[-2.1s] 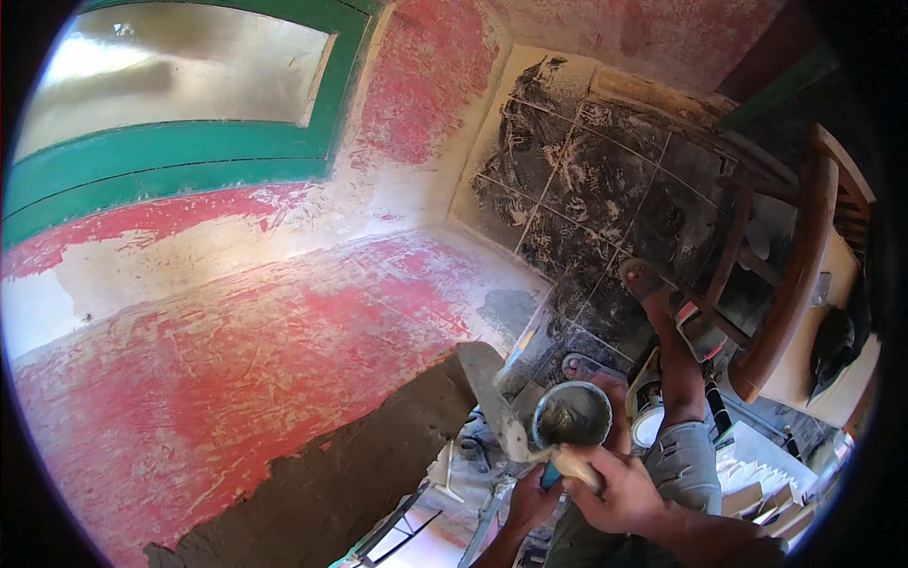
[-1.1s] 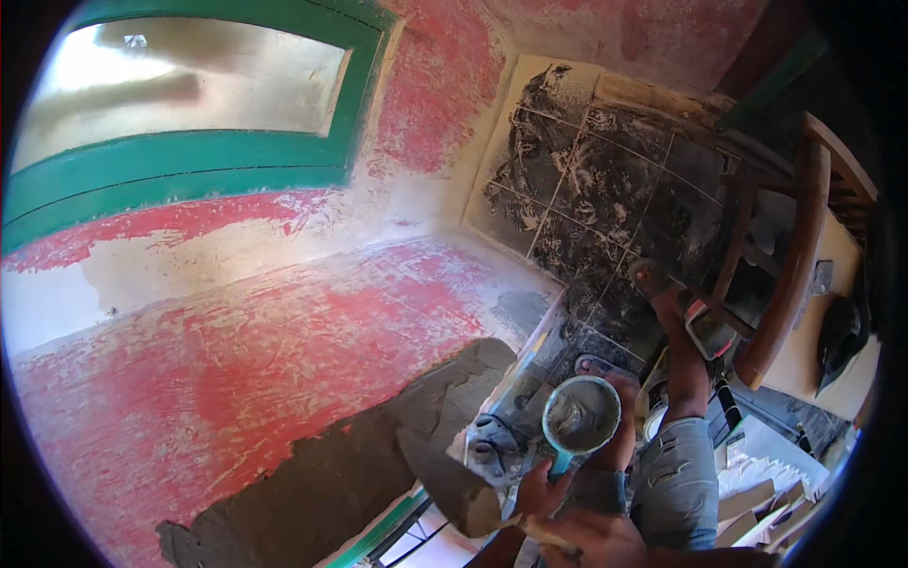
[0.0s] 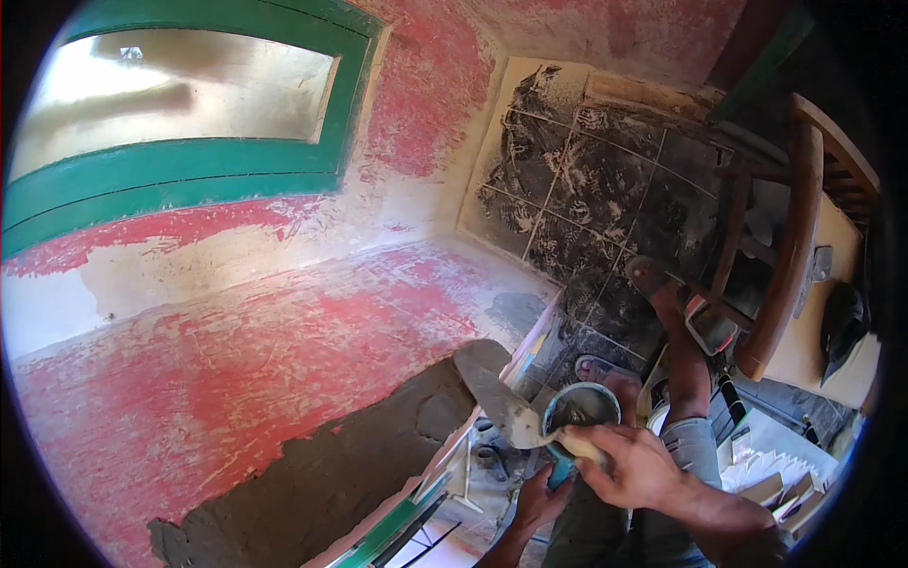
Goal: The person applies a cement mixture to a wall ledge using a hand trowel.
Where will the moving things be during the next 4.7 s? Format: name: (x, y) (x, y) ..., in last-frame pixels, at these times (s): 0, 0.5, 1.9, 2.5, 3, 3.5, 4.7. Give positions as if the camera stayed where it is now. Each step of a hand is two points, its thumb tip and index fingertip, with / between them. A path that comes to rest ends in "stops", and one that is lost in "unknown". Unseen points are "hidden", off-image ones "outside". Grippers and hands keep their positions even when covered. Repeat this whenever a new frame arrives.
metal trowel with wooden handle: (519, 425) (537, 464) (534, 404) (547, 404) (563, 389) (540, 385) (526, 387)
blue plastic scoop of cement: (582, 415) (581, 424) (574, 429) (577, 427) (577, 429) (575, 431) (568, 430)
right hand: (586, 469)/(573, 430) (600, 504)/(592, 469) (599, 443)/(588, 409) (601, 442)/(590, 409) (607, 415)/(596, 389) (591, 409)/(579, 385) (583, 409)/(573, 385)

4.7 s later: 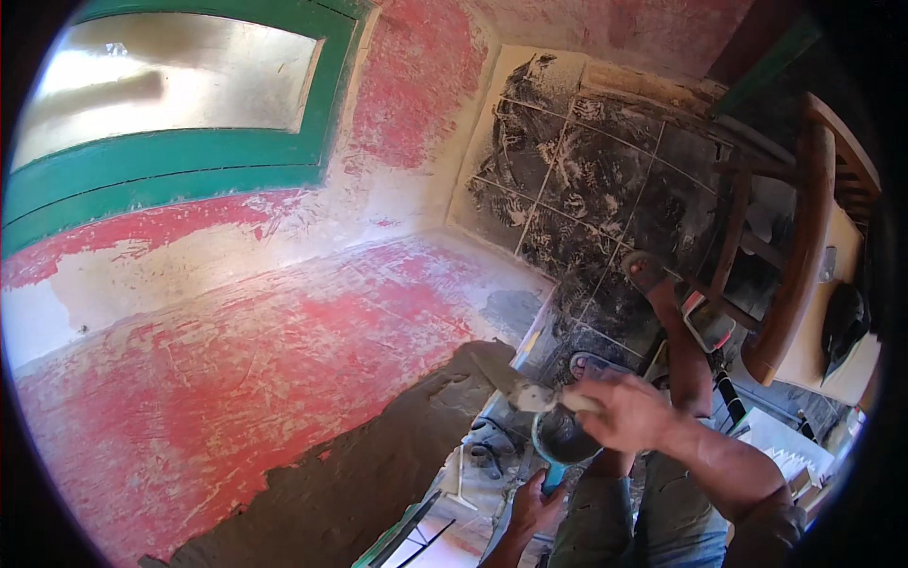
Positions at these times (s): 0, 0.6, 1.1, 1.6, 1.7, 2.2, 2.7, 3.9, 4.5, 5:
metal trowel with wooden handle: (528, 396) (497, 481) (499, 424) (481, 476) (513, 438) (480, 519) (471, 520) outside outside outside
blue plastic scoop of cement: (567, 433) (575, 427) (562, 444) (565, 452) (560, 458) (541, 463) (493, 506) (459, 541) stops
left hand: (565, 483)/(556, 478) (562, 486)/(556, 472) (565, 492)/(555, 486) (565, 510)/(554, 503) (567, 513)/(555, 509) (552, 527)/(543, 522) (518, 557)/(507, 560) outside outside outside
right hand: (590, 418)/(578, 393) (586, 510)/(564, 481) (580, 447)/(558, 416) (592, 519)/(569, 478) (591, 480)/(577, 441) (553, 556)/(541, 520) (552, 551)/(542, 508) unknown

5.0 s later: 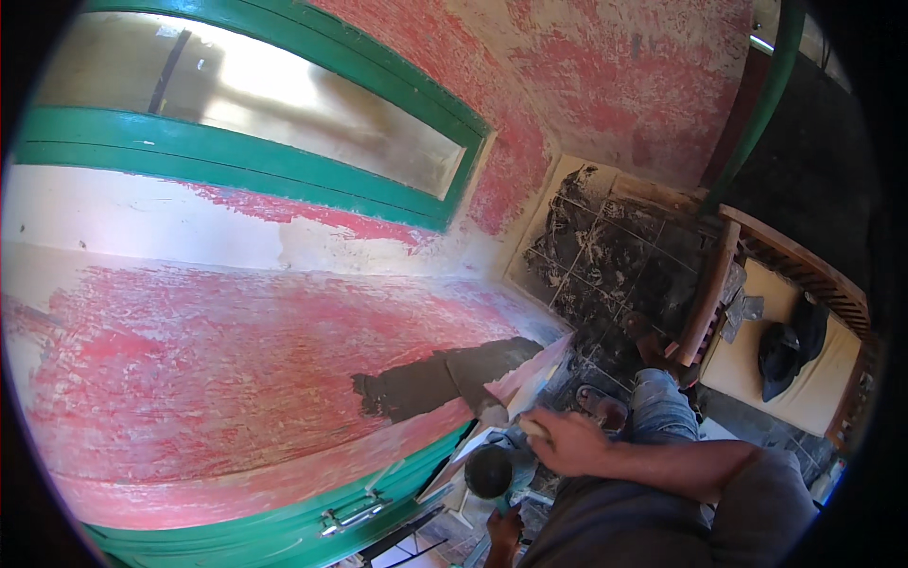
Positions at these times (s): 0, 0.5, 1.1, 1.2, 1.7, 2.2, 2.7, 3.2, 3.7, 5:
metal trowel with wooden handle: (491, 413) (490, 393) (542, 370) (543, 367) (552, 375) (567, 461) (538, 450) (564, 437) (581, 388) (546, 388)
blue plastic scoop of cement: (491, 473) (493, 461) (494, 469) (491, 469) (498, 460) (535, 435) (540, 421) (553, 407) (544, 414) (476, 464)
left hand: (521, 505)/(514, 511) (520, 497)/(515, 501) (508, 510)/(503, 493) (503, 510)/(497, 494) (506, 503)/(500, 510) (532, 477)/(523, 473) (536, 469)/(525, 467) (547, 454)/(536, 446) (544, 457)/(536, 455) (484, 505)/(481, 502)
right hand: (536, 438)/(529, 415) (540, 429)/(537, 398) (562, 397)/(566, 382) (562, 395)/(566, 380) (570, 410)/(578, 389) (605, 464)/(605, 449) (571, 442)/(581, 431) (601, 440)/(603, 428) (620, 410)/(622, 397) (563, 415)/(568, 397)

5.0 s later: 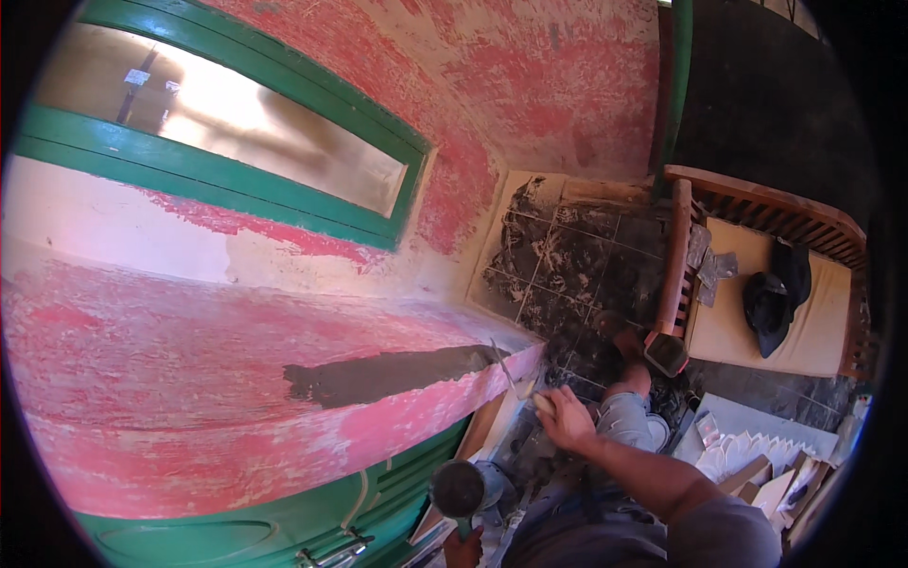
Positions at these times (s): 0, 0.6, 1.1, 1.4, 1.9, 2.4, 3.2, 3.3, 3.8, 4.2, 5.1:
metal trowel with wooden handle: (516, 388) (486, 396) (492, 387) (486, 407) (491, 379) (503, 381) (516, 424) (527, 417) (503, 406) (517, 391) (506, 382)
blue plastic scoop of cement: (460, 490) (463, 491) (472, 481) stops
left hand: (476, 532)/(473, 530) (479, 531)/(477, 528) (487, 520)/(481, 509) (483, 522)/(475, 515) (487, 523)/(481, 524) (488, 522)/(481, 512) (484, 520)/(480, 525) (485, 521)/(479, 519) (482, 526)/(477, 523) stops
right hand: (541, 414)/(543, 395) (543, 412)/(530, 389) (529, 409)/(522, 392) (543, 427)/(531, 403) (534, 393)/(523, 378) (541, 409)/(532, 383) (551, 453)/(546, 427) (557, 453)/(552, 428) (539, 435)/(534, 410) (521, 420)/(530, 411) (543, 406)/(535, 383)

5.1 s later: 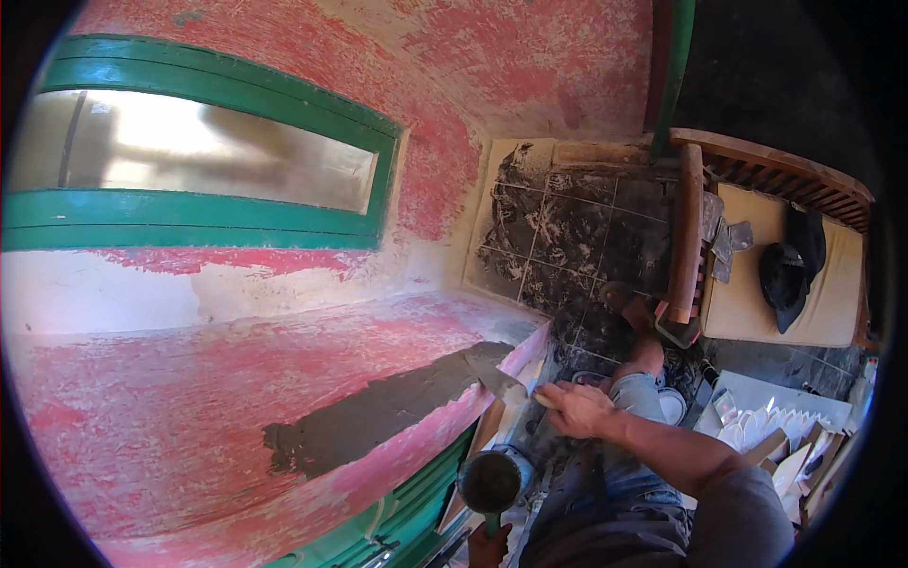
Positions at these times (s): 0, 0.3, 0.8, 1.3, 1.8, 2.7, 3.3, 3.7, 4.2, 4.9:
metal trowel with wooden handle: (511, 389) (535, 394) (501, 387) (497, 409) (498, 382) (472, 402) (443, 413) (436, 418) (472, 394) (457, 389)
left hand: (505, 525)/(501, 527) (503, 523)/(501, 528) (505, 524)/(501, 531) (508, 522)/(501, 516) (508, 518)/(503, 506) (521, 516)/(515, 509) (534, 516)/(521, 502) (523, 523)/(519, 517) (528, 528)/(524, 531) (535, 523)/(530, 523)
right hand: (554, 411)/(542, 387) (577, 423)/(565, 396) (549, 402)/(534, 379) (557, 424)/(532, 397) (547, 401)/(529, 375) (525, 422)/(509, 395) (517, 439)/(496, 403) (500, 433)/(481, 407) (525, 416)/(509, 385) (510, 412)/(490, 377)

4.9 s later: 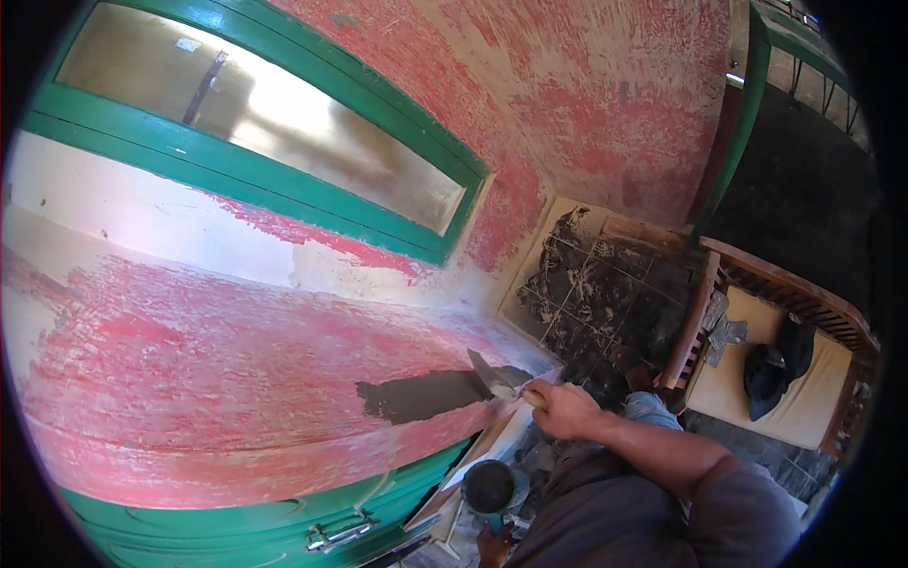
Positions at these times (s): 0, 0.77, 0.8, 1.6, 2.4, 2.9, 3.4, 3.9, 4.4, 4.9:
metal trowel with wooden handle: (501, 388) (534, 370) (536, 370) (520, 376) (526, 382) (521, 393) (528, 382) (483, 408) (479, 413) (513, 396)
blue plastic scoop of cement: (490, 488) (516, 462) (520, 459) (553, 450) (568, 430) stops
left hand: (512, 523)/(507, 523) (532, 500)/(526, 507) (536, 497)/(530, 504) (567, 473)/(559, 479) (574, 469)/(563, 470) (570, 476)/(560, 480) (572, 462)/(564, 464) (559, 464)/(552, 466) (565, 465)/(556, 461) (566, 473)/(560, 470)
right hand: (534, 411)/(525, 386) (557, 394)/(554, 377) (559, 388)/(558, 372) (550, 388)/(547, 374) (554, 398)/(555, 384) (553, 409)/(547, 396) (554, 396)/(552, 382) (534, 422)/(523, 399) (534, 432)/(522, 414) (545, 413)/(542, 393)

